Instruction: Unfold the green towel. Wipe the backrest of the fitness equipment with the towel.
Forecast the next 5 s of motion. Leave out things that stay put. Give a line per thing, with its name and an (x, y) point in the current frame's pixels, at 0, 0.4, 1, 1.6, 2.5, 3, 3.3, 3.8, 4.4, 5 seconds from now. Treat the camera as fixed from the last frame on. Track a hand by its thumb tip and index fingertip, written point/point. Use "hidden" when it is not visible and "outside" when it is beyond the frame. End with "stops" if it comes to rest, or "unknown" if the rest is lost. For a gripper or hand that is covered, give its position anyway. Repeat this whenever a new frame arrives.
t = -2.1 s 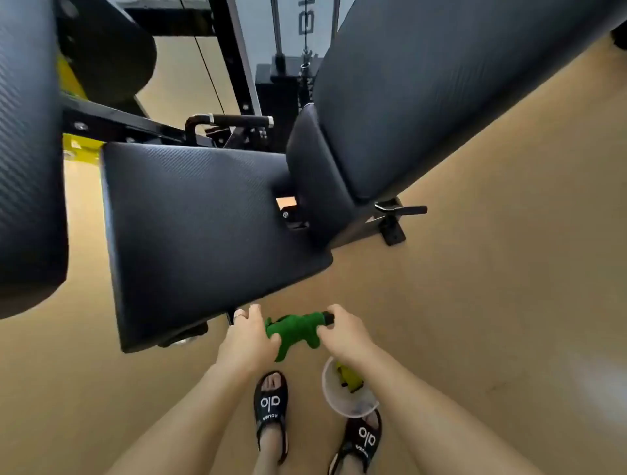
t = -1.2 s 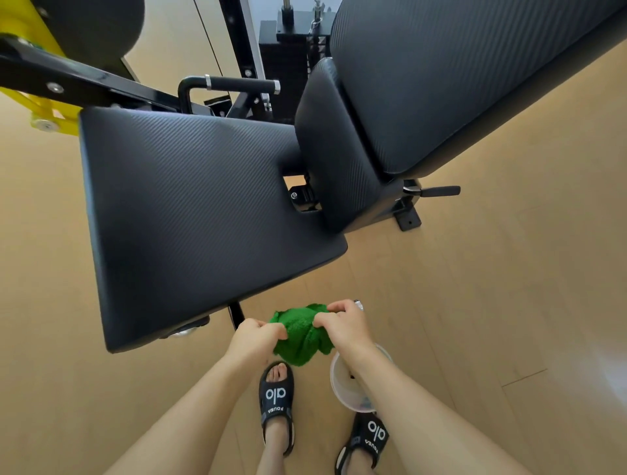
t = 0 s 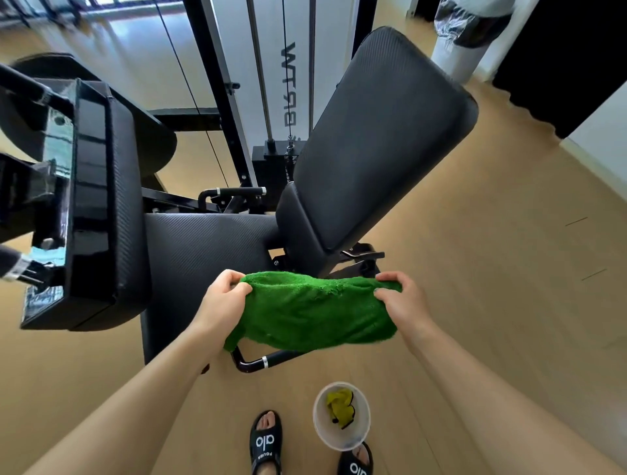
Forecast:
green towel: (313, 311) (307, 322) (279, 365) (239, 385) (324, 347) (367, 284) (340, 248) (351, 108) (375, 119) (383, 66)
left hand: (247, 284)/(254, 284) (271, 292)/(281, 277) (325, 346)/(303, 361) (288, 367)/(285, 378) (316, 309)/(314, 313) (335, 258)/(327, 254) (321, 201)/(315, 201) (324, 85)/(355, 67) (403, 129)/(391, 101) (409, 67)/(407, 38)
right hand: (377, 293)/(373, 279) (355, 303)/(334, 270) (278, 412)/(260, 421) (290, 380)/(264, 388) (360, 310)/(377, 311) (393, 297)/(396, 300) (380, 226)/(378, 230) (364, 64)/(379, 62) (407, 66)/(414, 44) (472, 22)/(449, 35)

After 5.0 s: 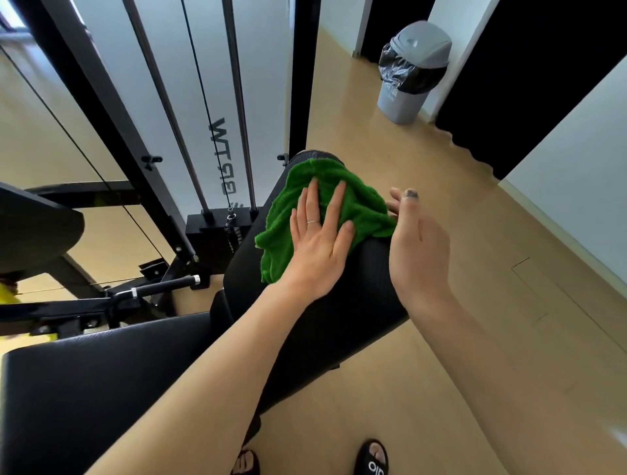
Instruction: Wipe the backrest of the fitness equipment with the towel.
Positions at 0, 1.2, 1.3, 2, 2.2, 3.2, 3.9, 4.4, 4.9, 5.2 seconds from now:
green towel: (313, 214) (317, 184) (326, 215) (325, 199) (362, 261) (338, 264) (283, 195) (301, 250) (277, 212) (311, 308)
left hand: (345, 218)/(340, 181) (348, 177)/(363, 179) (379, 225)/(397, 218) (372, 204)/(375, 208) (423, 281)/(425, 281) (365, 294)/(369, 264) (284, 175)/(285, 171) (318, 247)/(328, 253) (287, 191)/(283, 190) (335, 311)/(320, 292)
right hand: (418, 192)/(390, 186) (419, 192)/(390, 195) (433, 195)/(406, 189) (452, 209)/(421, 195) (450, 222)/(418, 215) (368, 182)/(351, 181) (343, 160)/(341, 161) (345, 164)/(341, 160) (339, 170)/(344, 163) (336, 183)/(349, 165)

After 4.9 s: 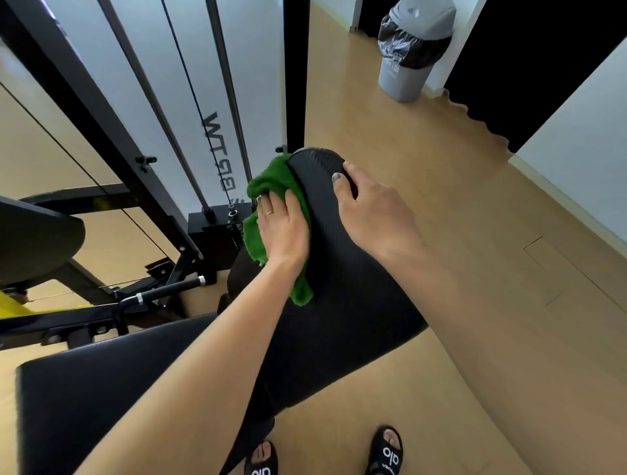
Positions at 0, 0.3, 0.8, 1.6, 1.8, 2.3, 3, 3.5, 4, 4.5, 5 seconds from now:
green towel: (276, 215) (318, 320) (265, 229) (306, 277) (287, 255) (406, 310) (324, 303) (303, 282) (330, 325) (274, 274) (260, 278)
left hand: (285, 194)/(281, 191) (342, 323)/(326, 301) (265, 213)/(256, 205) (324, 274)/(307, 259) (300, 257)/(293, 249) (447, 313)/(449, 301) (334, 302)/(324, 292) (312, 271)/(305, 259) (340, 328)/(326, 308) (278, 264)/(273, 254) (263, 272)/(261, 269)
right hand: (339, 172)/(346, 161) (337, 186)/(350, 163) (333, 179)/(345, 157) (345, 182)/(346, 163) (343, 176)/(344, 160) (363, 174)/(349, 176) (340, 187)/(350, 166) (332, 197)/(347, 164) (335, 203)/(349, 164) (292, 190)/(305, 141) (296, 187)/(302, 142)

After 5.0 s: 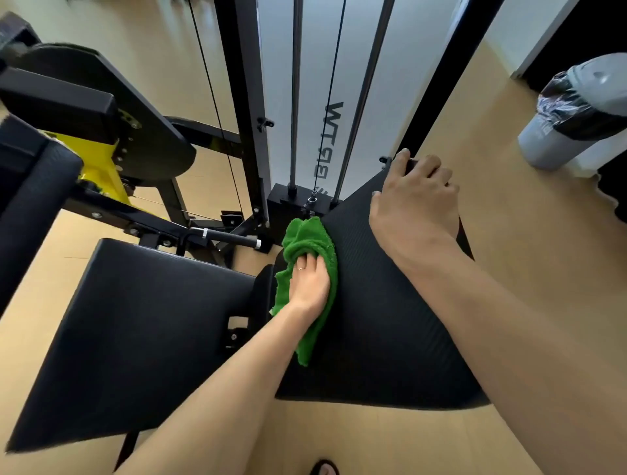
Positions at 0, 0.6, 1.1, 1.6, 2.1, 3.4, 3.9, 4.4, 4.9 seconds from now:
green towel: (308, 266) (299, 258) (303, 334) (283, 260) (291, 339) (273, 315) (279, 311) (323, 225) (367, 258)
left hand: (313, 262)/(312, 259) (305, 245)/(303, 237) (314, 332)/(311, 328) (284, 251)/(279, 248) (302, 342)/(298, 338) (281, 313)/(282, 310) (287, 324)/(290, 314) (338, 228)/(340, 220) (398, 275)/(397, 245)
right hand: (386, 195)/(414, 154) (387, 196)/(410, 154) (387, 199)/(412, 154) (387, 198)/(407, 150) (382, 200)/(402, 155) (305, 254)/(315, 218) (305, 253)/(315, 218) (351, 176)/(368, 175) (426, 157)/(415, 160)

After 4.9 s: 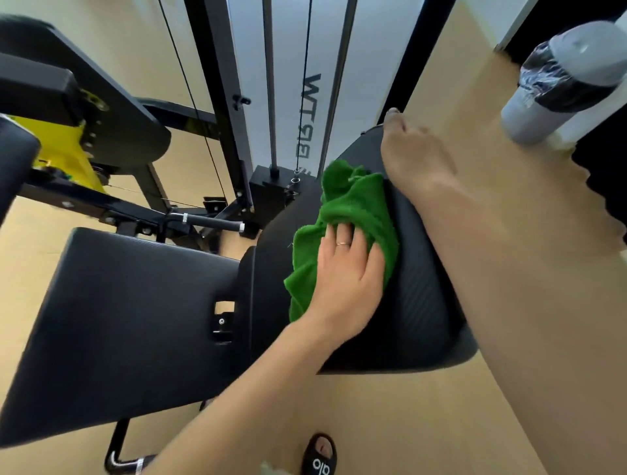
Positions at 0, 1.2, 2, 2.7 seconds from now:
green towel: (343, 225) (298, 214) (256, 272) (243, 286)
left hand: (374, 240)/(374, 211) (310, 203)/(306, 200) (260, 279)/(264, 274) (250, 280)/(250, 271)
right hand: (400, 119)/(391, 125) (359, 149)/(372, 129) (267, 241)/(273, 216) (264, 237)/(268, 213)

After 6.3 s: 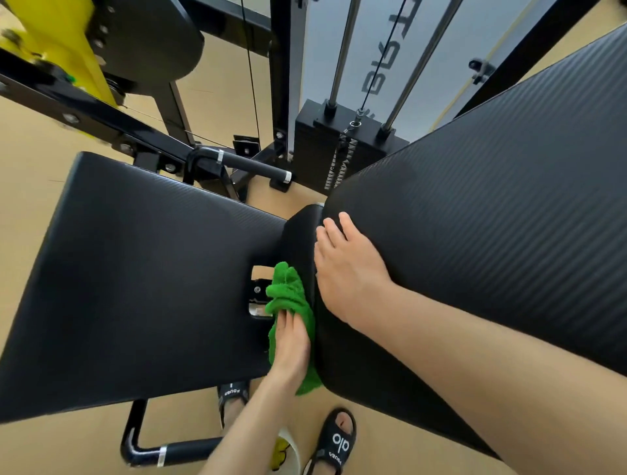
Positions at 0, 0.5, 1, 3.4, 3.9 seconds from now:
green towel: (291, 311) (279, 290) (282, 320) hidden (291, 232)
left hand: (294, 313)/(292, 304) (279, 284)/(277, 283) (284, 319)/(281, 312) unknown
right hand: (315, 266)/(313, 231) (293, 251)/(298, 219) (288, 253)/(298, 222) (310, 208)/(324, 200) (311, 203)/(325, 198)

